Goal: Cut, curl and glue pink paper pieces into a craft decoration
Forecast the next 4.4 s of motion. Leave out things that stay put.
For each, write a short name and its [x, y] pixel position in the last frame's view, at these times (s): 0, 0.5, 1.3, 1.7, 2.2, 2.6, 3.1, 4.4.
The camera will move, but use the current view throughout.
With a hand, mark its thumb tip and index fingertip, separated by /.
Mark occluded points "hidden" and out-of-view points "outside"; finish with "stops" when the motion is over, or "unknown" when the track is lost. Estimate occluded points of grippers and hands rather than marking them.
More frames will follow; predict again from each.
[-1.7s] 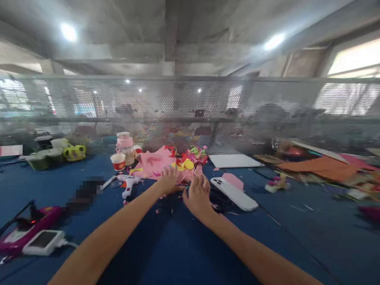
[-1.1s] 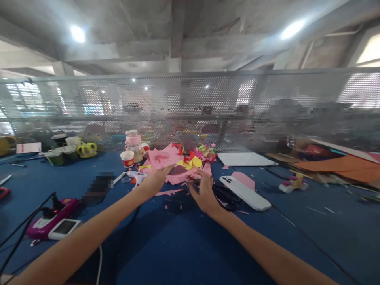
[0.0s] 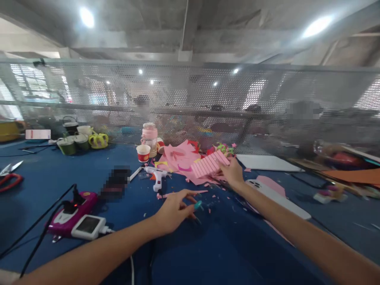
pink paper strip: [193, 192] [193, 192] [192, 180] [194, 192] [195, 180] [177, 177] [176, 177] [185, 182]
left hand: [198, 204]/[199, 195] [198, 206]/[200, 203] [188, 191]/[182, 180] [196, 200]/[189, 178] [189, 188]/[181, 177] [188, 188]/[182, 183] [186, 188]/[182, 179] [194, 192]/[189, 193]
right hand: [214, 159]/[220, 158] [173, 154]/[178, 151] [192, 183]/[189, 180] [200, 196]/[197, 201] [212, 174]/[216, 183] [223, 168]/[216, 174] [207, 188]/[213, 185] [203, 185]/[210, 196]

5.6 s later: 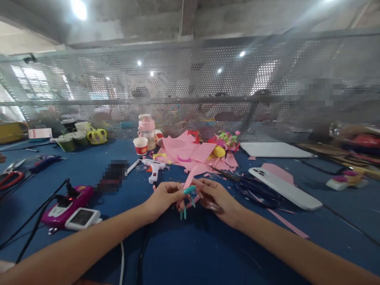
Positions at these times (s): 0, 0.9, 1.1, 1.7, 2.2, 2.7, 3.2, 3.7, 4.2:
pink paper strip: [189, 179] [198, 187] [198, 187] [189, 182] [188, 180] [201, 175] [192, 185] [189, 190] [193, 193]
left hand: [193, 190]/[186, 199] [200, 207]/[189, 207] [199, 209]/[193, 197] [194, 192]/[189, 199] [189, 187]/[186, 198] [187, 183]/[189, 191] [193, 192]/[190, 183] [194, 193]/[194, 198] [195, 197]/[200, 194]
right hand: [194, 181]/[197, 187] [191, 188]/[194, 191] [192, 186]/[195, 190] [191, 183]/[192, 178] [187, 196]/[181, 191] [194, 183]/[189, 179] [198, 195]/[192, 199] [191, 188]/[183, 207] [192, 182]/[188, 203]

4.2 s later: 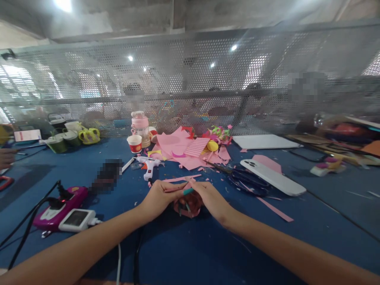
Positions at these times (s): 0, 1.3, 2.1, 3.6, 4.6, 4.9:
pink paper strip: [186, 188] [188, 178] [185, 180] [186, 172] [190, 175] [191, 176]
left hand: [188, 191]/[193, 189] [177, 177]/[177, 180] [173, 178]/[183, 175] [156, 159]/[176, 173] [183, 188]/[183, 173] [185, 187]/[183, 177]
right hand: [185, 177]/[182, 198] [193, 179]/[192, 187] [192, 186]/[181, 186] [195, 180]/[187, 181] [192, 179]/[205, 165] [190, 181]/[205, 164]

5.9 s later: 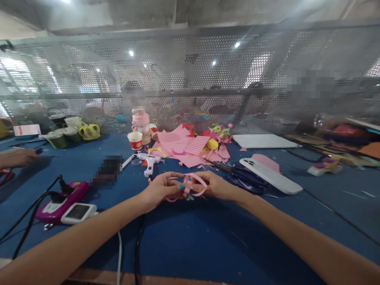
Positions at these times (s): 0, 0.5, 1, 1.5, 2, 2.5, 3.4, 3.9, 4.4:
pink paper strip: [191, 184] [191, 185] [189, 189] [185, 181] [187, 184] [192, 185] [189, 180] [188, 177] [182, 183]
left hand: [189, 186]/[185, 177] [188, 188]/[185, 180] [189, 187]/[185, 182] [185, 187]/[183, 173] [186, 194]/[183, 181] [183, 200]/[183, 191] [182, 204]/[193, 181] [172, 195]/[182, 177] [182, 187]/[178, 177]
right hand: [188, 187]/[189, 191] [185, 189]/[183, 190] [188, 190]/[190, 192] [197, 175]/[195, 181] [194, 169]/[201, 177] [196, 169]/[209, 179] [197, 171]/[199, 177] [194, 170]/[200, 177] [188, 178]/[191, 186]

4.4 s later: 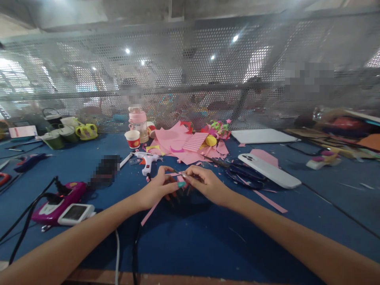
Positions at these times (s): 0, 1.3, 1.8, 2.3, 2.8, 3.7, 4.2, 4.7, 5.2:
pink paper strip: [180, 180] [183, 188] [179, 178] [179, 189] [185, 201] [180, 184] [184, 180] [184, 172] [182, 180]
left hand: [179, 185]/[176, 175] [184, 195]/[185, 189] [184, 183]/[183, 185] [186, 194]/[181, 194] [184, 188]/[181, 195] [173, 171]/[170, 181] [172, 172]/[169, 181] [174, 174]/[171, 185] [180, 177]/[182, 179]
right hand: [185, 176]/[189, 184] [183, 181]/[187, 188] [182, 176]/[187, 184] [177, 186]/[185, 201] [180, 199]/[190, 209] [171, 190]/[176, 183] [178, 179]/[185, 174] [180, 176]/[183, 178] [175, 185]/[184, 195]

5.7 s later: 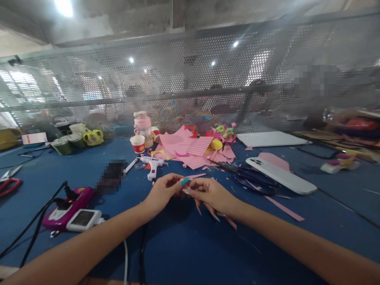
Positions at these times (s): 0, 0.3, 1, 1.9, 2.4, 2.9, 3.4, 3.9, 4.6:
pink paper strip: [188, 186] [187, 186] [189, 188] [190, 189] [191, 193] [191, 192] [195, 192] [188, 191] [186, 192]
right hand: [183, 189]/[185, 194] [183, 191]/[182, 194] [184, 189]/[187, 193] [183, 191]/[182, 197] [181, 196]/[182, 199] [181, 198]/[179, 195] [184, 200]/[178, 193] [185, 189]/[189, 203] [185, 191]/[191, 210]

